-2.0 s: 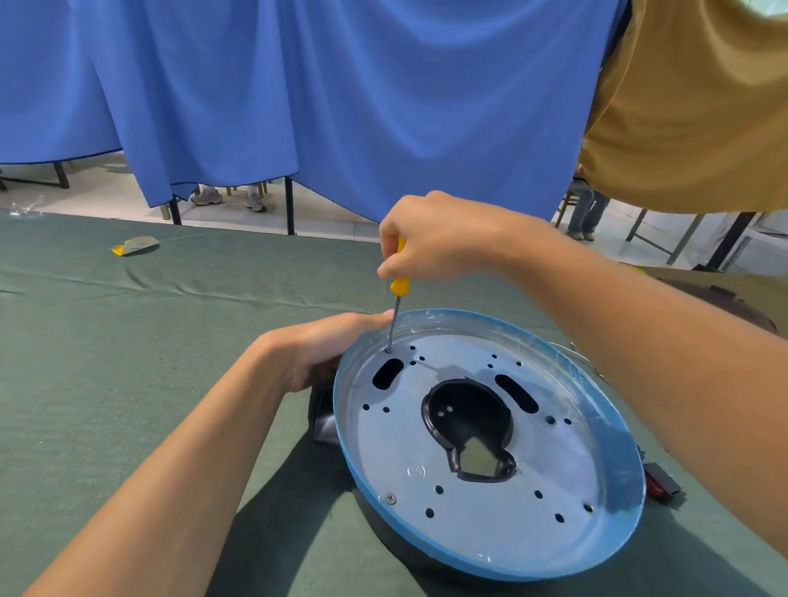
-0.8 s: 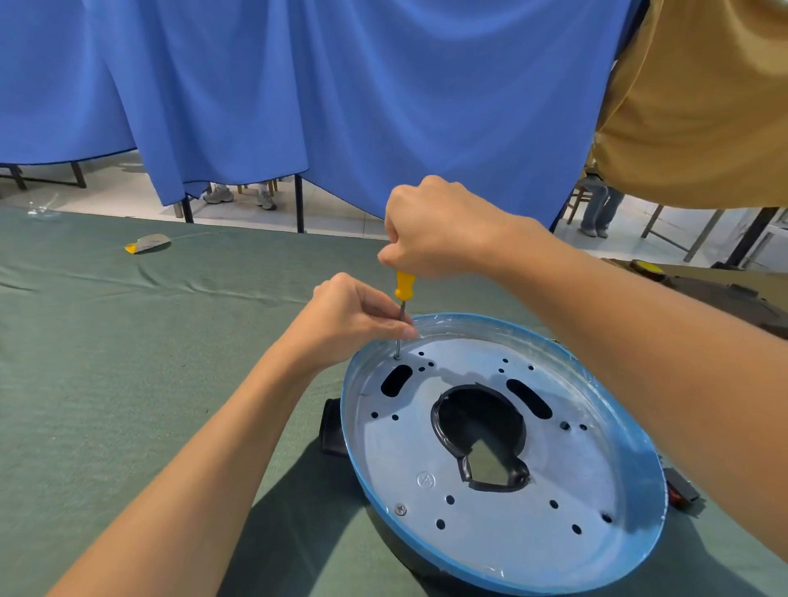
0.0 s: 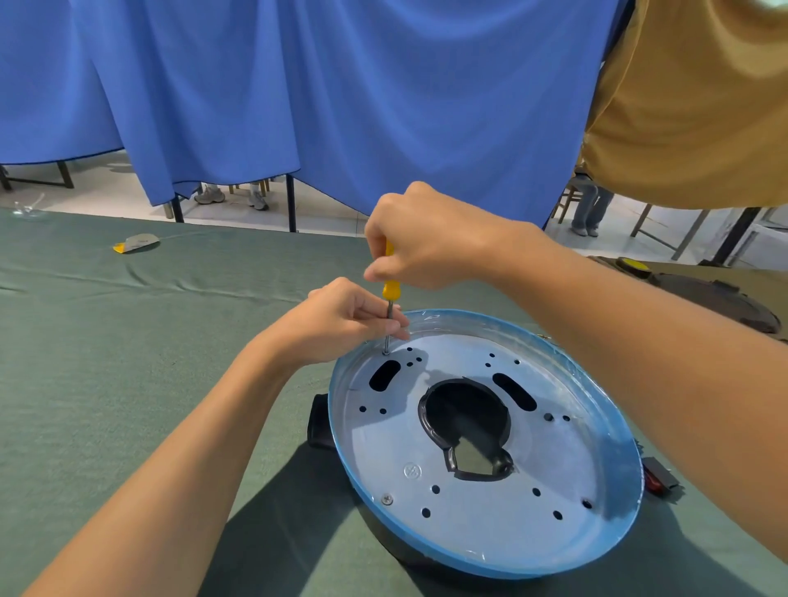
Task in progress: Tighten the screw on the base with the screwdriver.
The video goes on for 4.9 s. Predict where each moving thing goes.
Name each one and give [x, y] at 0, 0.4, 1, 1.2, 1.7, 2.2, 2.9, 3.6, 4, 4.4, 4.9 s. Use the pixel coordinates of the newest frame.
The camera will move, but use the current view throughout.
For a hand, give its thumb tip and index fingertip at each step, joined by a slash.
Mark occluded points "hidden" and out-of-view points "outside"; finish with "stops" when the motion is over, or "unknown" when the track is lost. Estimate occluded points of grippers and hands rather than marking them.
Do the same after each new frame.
left hand: [399, 328]/[408, 332] [405, 329]/[411, 330] [394, 299]/[409, 299] [403, 296]/[397, 286] [401, 300]/[399, 295] [400, 305]/[410, 299] [408, 337]/[403, 333] [396, 337]/[405, 334] [402, 337]/[402, 341] [406, 331]/[404, 342] [401, 332]/[403, 332]
right hand: [366, 269]/[391, 263] [365, 265]/[384, 261] [383, 262]/[379, 262] [365, 242]/[400, 245] [359, 259]/[379, 259] [374, 272]/[379, 266] [369, 257]/[407, 262] [388, 254]/[381, 269] [390, 296]/[389, 284] [383, 266]/[395, 284] [373, 279]/[407, 281]

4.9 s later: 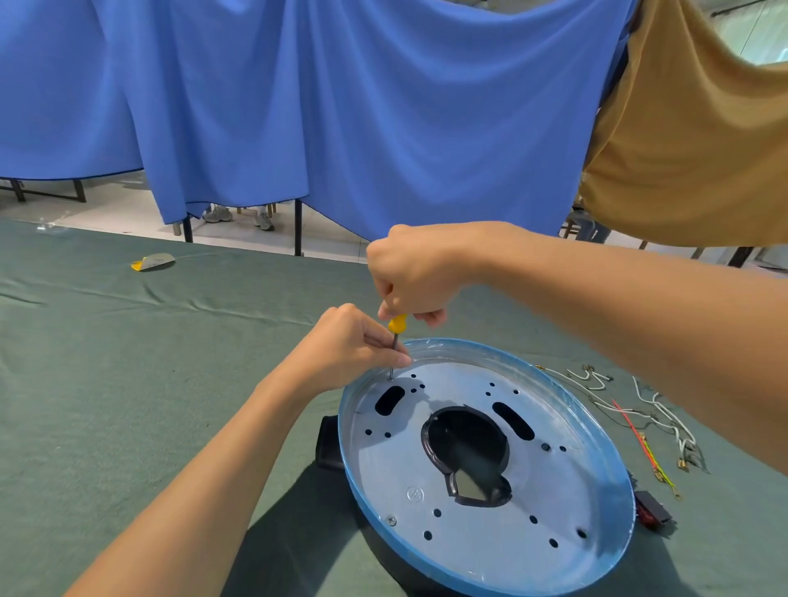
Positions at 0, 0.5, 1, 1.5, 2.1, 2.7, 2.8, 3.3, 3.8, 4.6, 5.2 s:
left hand: [407, 359]/[409, 359] [404, 362]/[409, 359] [409, 363]/[413, 363] [412, 361]/[415, 355] [411, 362]/[415, 372] [408, 363]/[411, 367] [406, 364]/[408, 371] [398, 366]/[411, 353] [382, 378]/[384, 390] [384, 375]/[376, 380] [391, 394]/[383, 385]
right hand: [383, 308]/[415, 312] [398, 320]/[400, 318] [387, 307]/[407, 315] [404, 301]/[429, 320] [397, 289]/[425, 310] [395, 319]/[415, 320] [390, 313]/[411, 318] [403, 325]/[423, 320] [401, 327]/[418, 314] [399, 314]/[398, 318] [395, 320]/[409, 318]

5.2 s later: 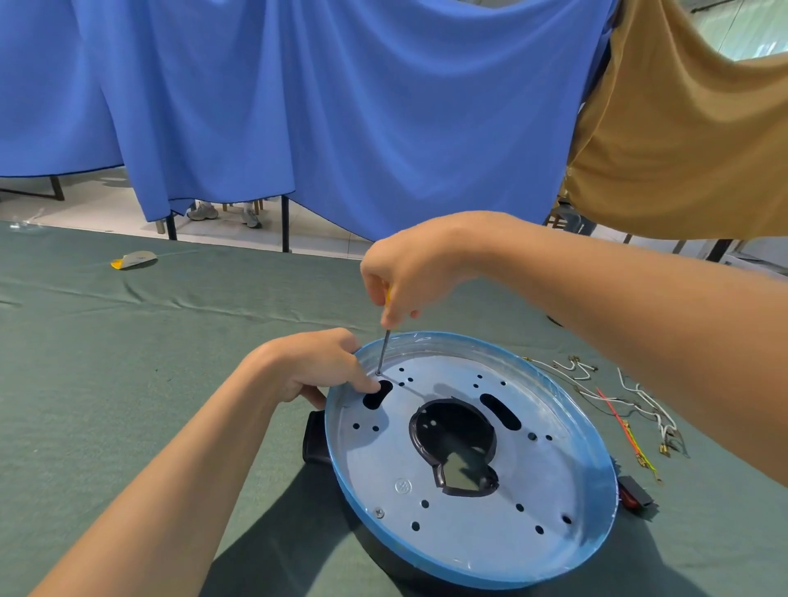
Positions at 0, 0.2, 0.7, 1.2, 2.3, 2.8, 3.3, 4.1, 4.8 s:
yellow-handled screwdriver: [388, 325] [391, 318] [399, 310] [403, 309] [400, 307] [409, 312] [406, 311] [404, 309] [477, 300]
left hand: [379, 387]/[370, 379] [369, 380]/[374, 370] [384, 351]/[385, 372] [383, 351]/[384, 371] [383, 355]/[386, 368] [380, 362]/[382, 368] [379, 367]/[384, 371] [379, 369]/[386, 377] [377, 366]/[389, 371]
right hand: [381, 313]/[395, 311] [393, 308]/[387, 315] [399, 296]/[394, 310] [402, 279]/[412, 299] [394, 308]/[411, 308] [400, 303]/[419, 303] [401, 309]/[401, 315] [387, 282]/[405, 293] [482, 285]/[474, 294]

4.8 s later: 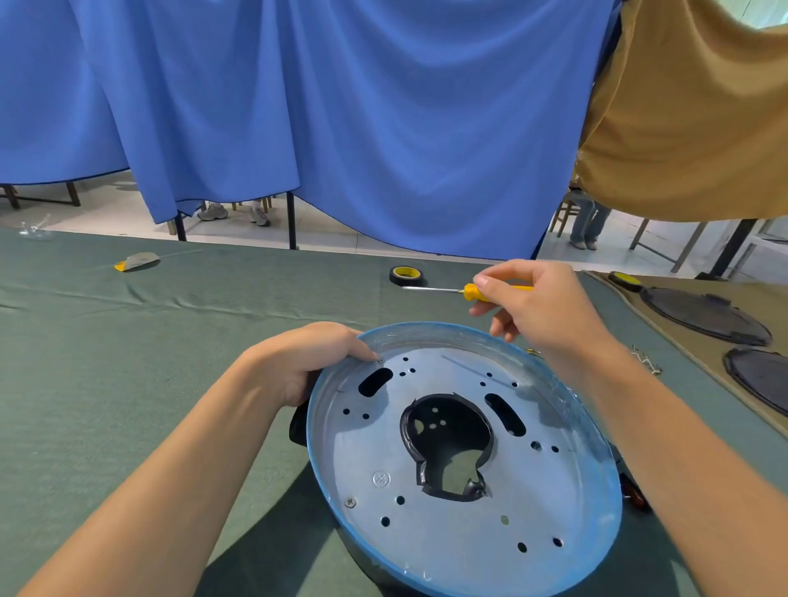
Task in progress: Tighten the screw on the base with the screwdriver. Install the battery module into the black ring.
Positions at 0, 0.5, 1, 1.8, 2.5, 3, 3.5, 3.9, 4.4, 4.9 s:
yellow-handled screwdriver: [473, 292] [518, 300] [573, 309] [575, 313] [527, 335] [512, 379] hidden hidden hidden hidden
round blue base with black ring: [462, 460] [449, 456] [407, 335] [372, 276] [373, 344] [373, 345] [369, 344] [364, 348] [349, 344] [344, 345]
left hand: [373, 362]/[387, 367] [371, 356]/[386, 348] [328, 282]/[333, 268] [334, 284]/[370, 253] [387, 370]/[410, 361] [410, 412]/[394, 328] [435, 372]/[417, 343] [437, 371]/[427, 361] [407, 360]/[378, 354] [430, 339]/[403, 353]
right hand: [478, 276]/[469, 286] [528, 288]/[518, 292] [582, 302]/[570, 303] [585, 307]/[574, 310] [540, 327]/[536, 333] [509, 377]/[518, 383] [513, 391]/[515, 386] [497, 394]/[505, 381] [488, 400]/[488, 397] [480, 352]/[474, 334]

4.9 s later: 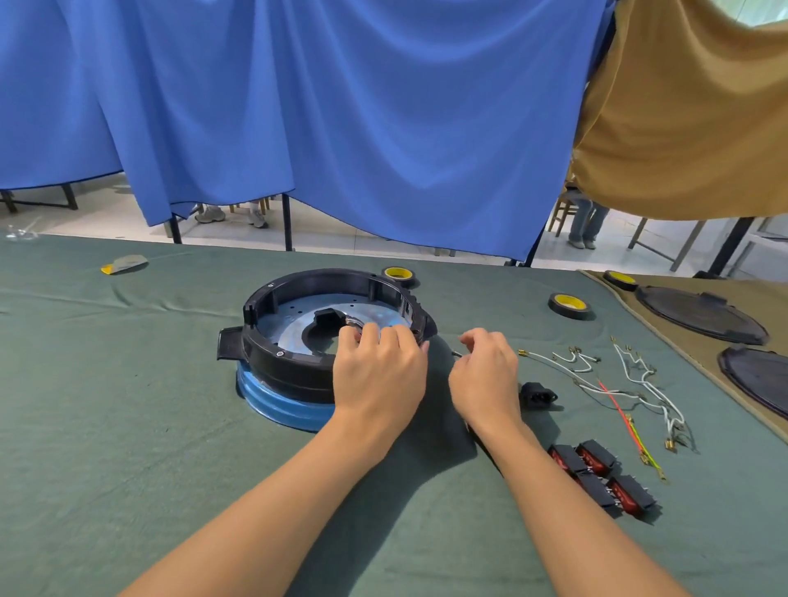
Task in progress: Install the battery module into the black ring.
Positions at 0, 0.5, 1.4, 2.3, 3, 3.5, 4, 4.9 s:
left hand: [417, 340]/[389, 355] [395, 341]/[364, 359] [395, 343]/[365, 358] [395, 345]/[367, 350] [395, 345]/[369, 349] [395, 344]/[369, 350] [396, 345]/[367, 356] [394, 344]/[382, 344]
right hand: [469, 354]/[464, 335] [478, 360]/[469, 359] [457, 359]/[448, 359] [405, 332]/[391, 329] [405, 329]/[390, 329] [406, 334]/[392, 334] [438, 319]/[409, 311] [457, 352]/[459, 341]

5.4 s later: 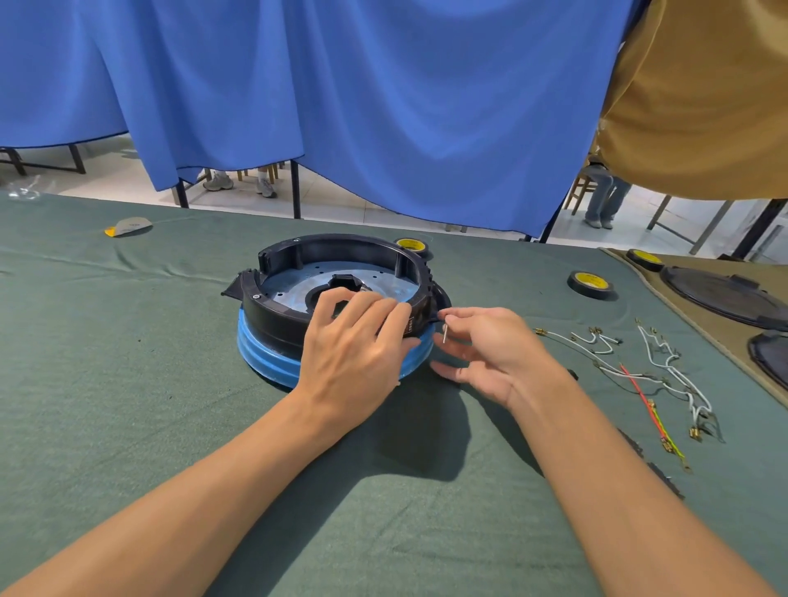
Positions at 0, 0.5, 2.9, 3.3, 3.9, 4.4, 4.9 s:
round blue base with black ring: [336, 311] [345, 307] hidden hidden [444, 430] stops
long silver screw: [445, 331] [460, 310] [464, 268] [382, 308] [368, 310] hidden hidden
left hand: [407, 320]/[391, 315] [424, 364]/[394, 295] unknown
right hand: [446, 323]/[431, 314] [461, 311]/[454, 293] [474, 248]/[469, 246] [387, 287]/[382, 291] [372, 293]/[367, 295] [374, 313]/[360, 317] [352, 303]/[387, 324]

